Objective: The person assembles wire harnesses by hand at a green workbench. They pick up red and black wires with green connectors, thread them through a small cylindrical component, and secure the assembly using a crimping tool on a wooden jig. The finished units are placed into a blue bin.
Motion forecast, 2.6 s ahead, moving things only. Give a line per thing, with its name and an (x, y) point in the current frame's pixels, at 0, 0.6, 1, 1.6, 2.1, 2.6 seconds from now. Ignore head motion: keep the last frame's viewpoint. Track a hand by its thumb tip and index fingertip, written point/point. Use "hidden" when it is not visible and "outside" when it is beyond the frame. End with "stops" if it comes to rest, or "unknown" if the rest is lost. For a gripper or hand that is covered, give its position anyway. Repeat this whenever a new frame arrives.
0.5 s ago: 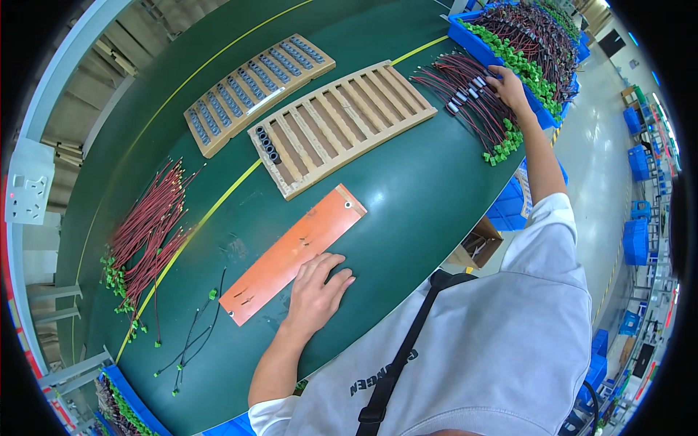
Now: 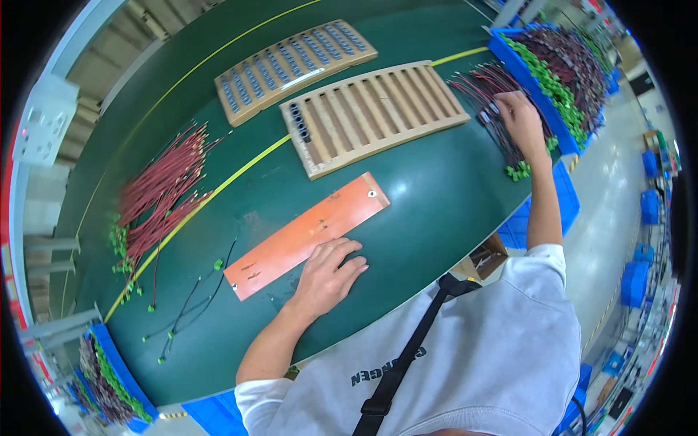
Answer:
red wire with green connector: (156, 270) (156, 270) (152, 263) (189, 307) (189, 306) (189, 243)
black wire with green connector: (212, 296) (212, 296) (212, 296) (212, 296) (210, 301) (194, 246)
small black cylindrical component: (306, 138) (306, 138) (306, 138) (307, 137) (317, 134) (295, 224)
left hand: (363, 270)/(361, 262) (229, 280)/(226, 266) (157, 250)/(153, 241) (167, 320)/(168, 313) (165, 319)/(162, 311) (185, 273)/(181, 267)
right hand: (495, 103)/(496, 97) (316, 127)/(324, 116) (309, 135)/(317, 125) (311, 135)/(317, 124) (318, 127)/(321, 120) (290, 219)/(270, 207)

